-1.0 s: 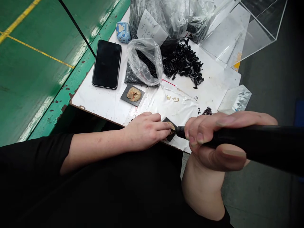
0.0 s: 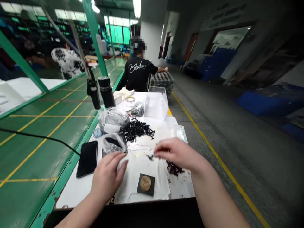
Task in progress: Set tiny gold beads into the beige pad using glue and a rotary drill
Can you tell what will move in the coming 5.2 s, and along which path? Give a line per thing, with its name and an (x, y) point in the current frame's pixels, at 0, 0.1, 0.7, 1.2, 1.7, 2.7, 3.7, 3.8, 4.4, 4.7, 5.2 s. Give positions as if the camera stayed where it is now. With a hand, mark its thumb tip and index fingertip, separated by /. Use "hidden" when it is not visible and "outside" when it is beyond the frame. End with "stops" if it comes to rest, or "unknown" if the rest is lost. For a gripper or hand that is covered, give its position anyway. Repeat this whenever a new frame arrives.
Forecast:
thin blue applicator stick: hidden hidden (190, 148) (190, 148) (190, 148) (190, 148) (190, 148) (190, 146) (195, 143) (199, 143) (187, 165)
small black plastic assembly: (151, 156) (150, 119) (153, 98) stops
small dark red plastic piece: hidden hidden hidden hidden (169, 168) (146, 180) stops
left hand: (125, 161)/(127, 156) (118, 148)/(118, 149) (119, 141)/(117, 145) (116, 145)/(114, 146) (139, 185)/(141, 184) (141, 194)/(144, 188) (143, 193)/(147, 191) (143, 192)/(148, 190) (142, 192)/(148, 190) (142, 192)/(148, 189) (142, 194)/(145, 190)
right hand: (152, 154)/(152, 156) (159, 122)/(157, 120) (173, 157)/(169, 156) (176, 167)/(170, 167) (170, 171)/(169, 170) (151, 183)/(147, 181) (189, 153)/(194, 144) (190, 149)/(192, 145) (196, 144)/(197, 142) (202, 143)/(206, 143) (193, 167)/(196, 165)

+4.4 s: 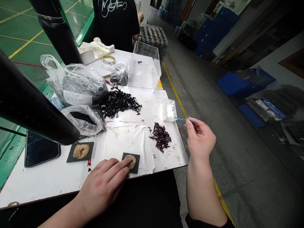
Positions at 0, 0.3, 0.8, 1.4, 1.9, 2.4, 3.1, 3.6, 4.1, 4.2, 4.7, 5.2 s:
thin blue applicator stick: (186, 120) (192, 120) (180, 146) (159, 155) (159, 154) (160, 155) (191, 130) (184, 122) (179, 117) (177, 120) (180, 124) (180, 124)
right hand: (187, 121)/(188, 118) (196, 120)/(199, 120) (186, 148)/(190, 146) (163, 155)/(167, 150) (162, 155)/(165, 149) (162, 155)/(165, 150) (195, 134)/(200, 132) unknown

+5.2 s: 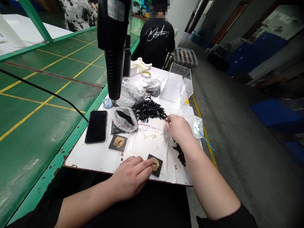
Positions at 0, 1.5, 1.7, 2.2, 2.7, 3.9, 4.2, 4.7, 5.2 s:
small black plastic piece: (167, 119) (157, 165) stops
tiny gold bead: hidden hidden hidden hidden (153, 137) (158, 139) (160, 139) (160, 149) (161, 156)
right hand: (169, 122)/(167, 121) (162, 166)/(159, 165) (162, 167)/(158, 164) (164, 144)/(161, 143) (156, 138)/(154, 140) (161, 140)/(159, 141) (160, 140)/(160, 140) (159, 149)/(161, 148) (161, 157)/(160, 157)

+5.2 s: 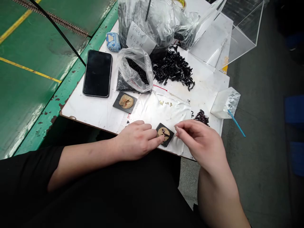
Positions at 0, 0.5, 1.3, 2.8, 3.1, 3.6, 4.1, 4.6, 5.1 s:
black electric rotary driver: (148, 10) hidden hidden outside hidden (271, 106) (252, 133) (267, 141) (256, 140)
tiny gold bead: (175, 127) (168, 134) (167, 137) hidden hidden hidden hidden hidden hidden
left hand: (157, 141)/(163, 137) (158, 142)/(164, 137) (158, 141)/(163, 137) (158, 133)/(159, 135) (160, 136)/(153, 134) (160, 136)/(158, 136) (159, 135)/(161, 137) (162, 148)/(167, 138) (161, 145)/(168, 138)
right hand: (175, 128)/(174, 129) (171, 138)/(167, 135) (171, 141)/(166, 137) unknown

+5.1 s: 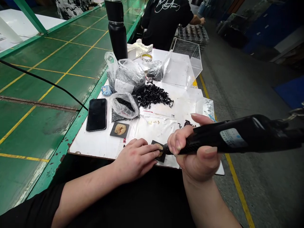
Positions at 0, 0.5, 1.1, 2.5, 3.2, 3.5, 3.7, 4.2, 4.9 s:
black electric rotary driver: (223, 136) (238, 134) (234, 136) (232, 126) (223, 122) (217, 120) (218, 121) (212, 116) (97, 16)
small dark red plastic piece: hidden hidden (155, 150) hidden hidden hidden hidden hidden (164, 139)
small black plastic piece: hidden hidden (157, 153) hidden hidden hidden hidden hidden (166, 140)
left hand: (157, 161)/(161, 153) (156, 161)/(161, 153) (155, 159)/(157, 157) (158, 163)/(161, 153) (156, 159)/(161, 153) (156, 159)/(162, 152) (156, 159)/(161, 152) (154, 159)/(161, 153) (151, 158)/(155, 145)
right hand: (210, 150)/(196, 118) (222, 151)/(203, 117) (268, 161)/(208, 117) (196, 148)/(193, 119) (181, 156)/(178, 122) (169, 159)/(168, 134) (167, 156)/(168, 134) (179, 143)/(175, 119) (171, 135)/(170, 140)

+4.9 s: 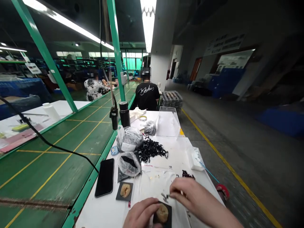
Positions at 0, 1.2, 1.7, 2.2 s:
black thermos bottle: (124, 115) hidden hidden (164, 221)
right hand: (169, 191)/(170, 197) outside outside unknown

